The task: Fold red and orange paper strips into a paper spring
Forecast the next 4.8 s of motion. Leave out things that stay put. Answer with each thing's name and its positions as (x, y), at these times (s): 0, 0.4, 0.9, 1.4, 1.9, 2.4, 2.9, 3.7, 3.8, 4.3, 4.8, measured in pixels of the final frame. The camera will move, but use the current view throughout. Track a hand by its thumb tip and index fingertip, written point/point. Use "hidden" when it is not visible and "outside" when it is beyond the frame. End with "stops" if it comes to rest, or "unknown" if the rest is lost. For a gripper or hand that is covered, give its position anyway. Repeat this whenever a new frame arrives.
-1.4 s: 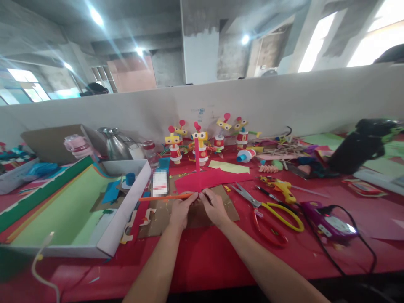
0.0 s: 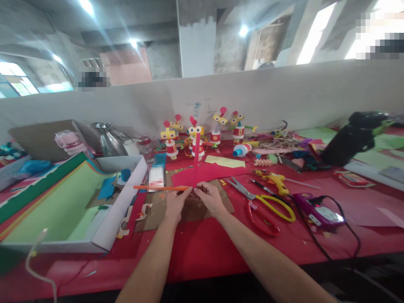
left hand: (192, 189)/(192, 188) (192, 189)/(192, 188) (193, 189)/(192, 187) (191, 187)/(188, 183) (192, 189)/(190, 187) (193, 189)/(189, 189) (186, 189)/(181, 188) (194, 190)/(192, 186) (194, 189)/(192, 184) (192, 190)/(189, 185) (193, 190)/(190, 188)
right hand: (195, 189)/(196, 190) (196, 187)/(197, 188) (194, 190)/(194, 189) (194, 189)/(192, 190) (195, 187)/(194, 191) (200, 181)/(200, 186) (222, 169)/(220, 171) (195, 188)/(194, 192) stops

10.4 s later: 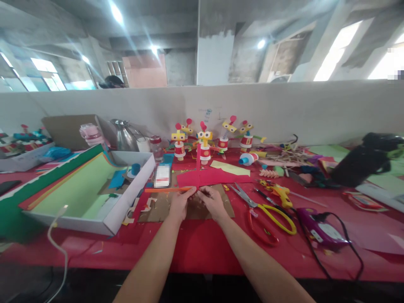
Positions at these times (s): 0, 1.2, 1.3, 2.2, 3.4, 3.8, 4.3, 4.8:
right hand: (197, 192)/(198, 195) (198, 189)/(197, 194) (200, 187)/(198, 192) (200, 188)/(201, 193) (199, 189)/(198, 191) (201, 188)/(200, 191) (200, 189)/(198, 186) (198, 192)/(198, 190)

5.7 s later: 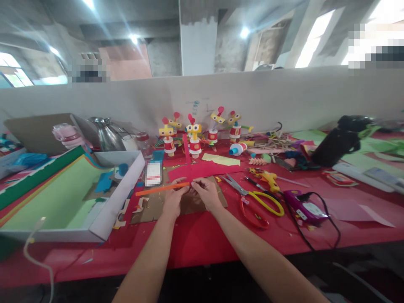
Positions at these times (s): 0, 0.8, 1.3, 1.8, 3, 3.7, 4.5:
left hand: (190, 185)/(186, 178) (189, 184)/(185, 180) (188, 184)/(184, 178) (189, 184)/(185, 178) (189, 185)/(187, 181) (188, 184)/(183, 179) (190, 184)/(187, 186)

